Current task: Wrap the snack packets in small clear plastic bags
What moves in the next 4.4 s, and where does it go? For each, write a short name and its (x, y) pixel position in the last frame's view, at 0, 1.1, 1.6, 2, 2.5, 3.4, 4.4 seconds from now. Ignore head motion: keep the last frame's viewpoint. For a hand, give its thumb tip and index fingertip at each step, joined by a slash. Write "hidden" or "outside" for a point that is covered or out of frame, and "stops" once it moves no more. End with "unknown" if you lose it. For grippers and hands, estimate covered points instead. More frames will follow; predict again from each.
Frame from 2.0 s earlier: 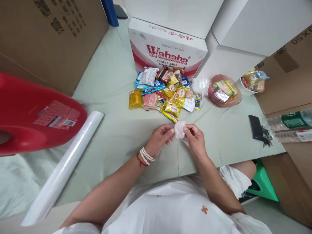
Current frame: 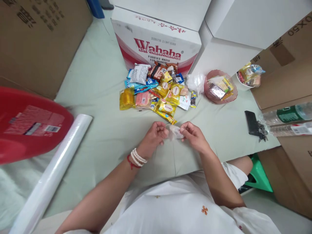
small clear plastic bag: (174, 133) (172, 125) (167, 130) (172, 130) (166, 130) (173, 134) (171, 147)
left hand: (171, 133)/(166, 127) (167, 131)/(162, 133) (164, 133)/(159, 122) (149, 115)/(155, 114) (154, 118)/(167, 119) (171, 134)/(167, 137) (161, 132)/(159, 136)
right hand: (179, 130)/(180, 132) (179, 132)/(182, 126) (181, 127)/(181, 127) (196, 148)/(196, 148) (177, 145)/(175, 141) (177, 131)/(179, 133) (188, 143)/(187, 144)

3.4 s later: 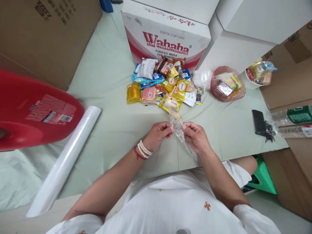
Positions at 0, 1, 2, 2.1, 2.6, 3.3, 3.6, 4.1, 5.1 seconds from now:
small clear plastic bag: (178, 129) (176, 141) (182, 124) (181, 124) (180, 140) (181, 143) (177, 143) (176, 145) (174, 140)
left hand: (176, 128)/(172, 132) (166, 126)/(164, 130) (171, 120)/(169, 131) (168, 120)/(169, 132) (173, 123)/(175, 135) (179, 130)/(179, 136) (173, 127)/(177, 130) (171, 129)/(176, 131) (164, 128)/(168, 129)
right hand: (183, 126)/(184, 128) (192, 138)/(191, 139) (201, 109)/(199, 111) (204, 110)/(202, 113) (186, 124)/(185, 128) (176, 129)/(179, 131) (181, 130)/(182, 130) (182, 129)/(185, 134) (188, 128)/(186, 136)

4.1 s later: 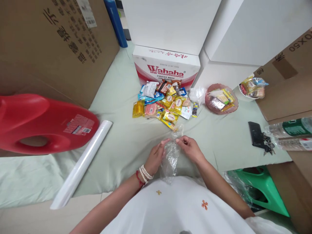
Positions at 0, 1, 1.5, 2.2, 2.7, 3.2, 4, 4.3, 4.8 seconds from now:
small clear plastic bag: (171, 155) (169, 150) (160, 148) (165, 146) (169, 152) (166, 148) (165, 151) (165, 148) (170, 151)
left hand: (165, 141)/(172, 142) (160, 140)/(165, 140) (148, 135)/(156, 136) (148, 135)/(156, 140) (162, 147)/(172, 153) (152, 152)/(155, 139) (149, 136)/(156, 138) (145, 134)/(151, 138) (154, 140)/(162, 139)
right hand: (176, 140)/(179, 145) (181, 139)/(181, 146) (184, 140)/(184, 144) (186, 145)/(188, 148) (175, 152)/(169, 138) (181, 141)/(180, 142) (190, 140)/(184, 135) (184, 145)/(184, 142) (190, 140)/(176, 138)

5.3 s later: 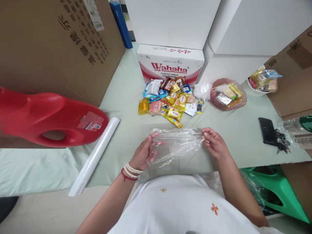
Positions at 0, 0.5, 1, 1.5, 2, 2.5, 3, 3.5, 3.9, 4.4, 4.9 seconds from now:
small clear plastic bag: (176, 145) (170, 143) (170, 140) (171, 142) (173, 140) (176, 138) (172, 152) (179, 149) (182, 149) (170, 156) (170, 156)
yellow snack packet: (174, 114) (174, 114) (174, 114) (174, 114) (174, 114) (174, 114) (174, 114) (174, 114) (174, 114) (176, 111) (175, 139)
left hand: (153, 134)/(160, 133) (147, 131)/(153, 129) (150, 136)/(154, 134) (158, 141)/(158, 143) (153, 136)/(142, 132) (160, 151)/(164, 136) (157, 149)/(162, 138) (162, 148)/(173, 141) (163, 160)/(165, 144) (164, 158)/(165, 143) (164, 153)/(165, 138)
right hand: (204, 133)/(204, 130) (183, 147)/(179, 141) (188, 142)/(191, 143) (193, 143)/(191, 144) (191, 141)/(196, 144) (193, 138)/(196, 142) (178, 150)/(173, 141) (180, 160)/(172, 155) (199, 151)/(193, 150) (182, 115)/(179, 109) (175, 136)/(177, 132)

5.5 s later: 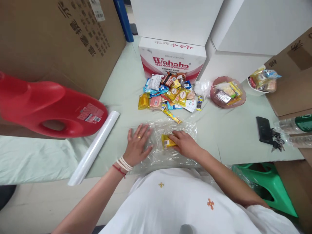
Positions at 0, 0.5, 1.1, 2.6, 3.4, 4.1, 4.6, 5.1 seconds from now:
small clear plastic bag: (168, 146) (174, 140) (172, 137) (166, 135) (180, 134) (163, 132) (189, 124) (235, 98)
yellow snack packet: (170, 141) (174, 140) (174, 140) (169, 135) (171, 132) (161, 132) (189, 125) (235, 98)
left hand: (152, 146)/(154, 130) (149, 150)/(153, 151) (133, 145)/(139, 138) (146, 136)/(149, 132) (170, 142)/(178, 134) (148, 140)/(151, 134) (155, 138)/(155, 137) (146, 144)/(145, 142)
right hand: (175, 146)/(169, 136) (193, 154)/(190, 155) (190, 128)/(188, 121) (177, 146)/(165, 145) (188, 134)/(190, 130) (163, 131)/(163, 131) (199, 124)/(194, 120) (241, 92)/(239, 95)

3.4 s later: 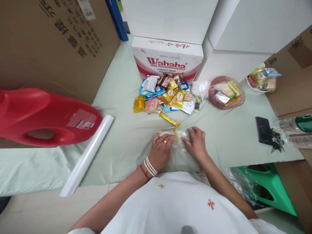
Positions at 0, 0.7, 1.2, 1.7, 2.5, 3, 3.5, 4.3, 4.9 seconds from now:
small clear plastic bag: (176, 138) (158, 137) (186, 128) (233, 97) (238, 99) stops
yellow snack packet: (167, 136) (156, 136) (186, 128) (233, 97) (238, 99) stops
small clear plastic bag: hidden hidden hidden hidden (213, 88) (177, 137) (176, 141) (176, 137) (180, 139)
left hand: (167, 146)/(175, 137) (144, 146)/(147, 139) (150, 144)/(151, 142) (141, 150)/(141, 147) (137, 157)/(139, 156) (175, 141)/(171, 141) (172, 151)/(167, 143) (160, 141)/(158, 143) (165, 142)/(164, 146)
right hand: (186, 137)/(187, 133) (159, 136)/(160, 135) (196, 127)/(191, 123) (239, 91)/(237, 95) (216, 89)/(214, 91) (185, 136)/(186, 136) (186, 135)/(187, 136) (188, 140)/(188, 140) (190, 143)/(191, 143)

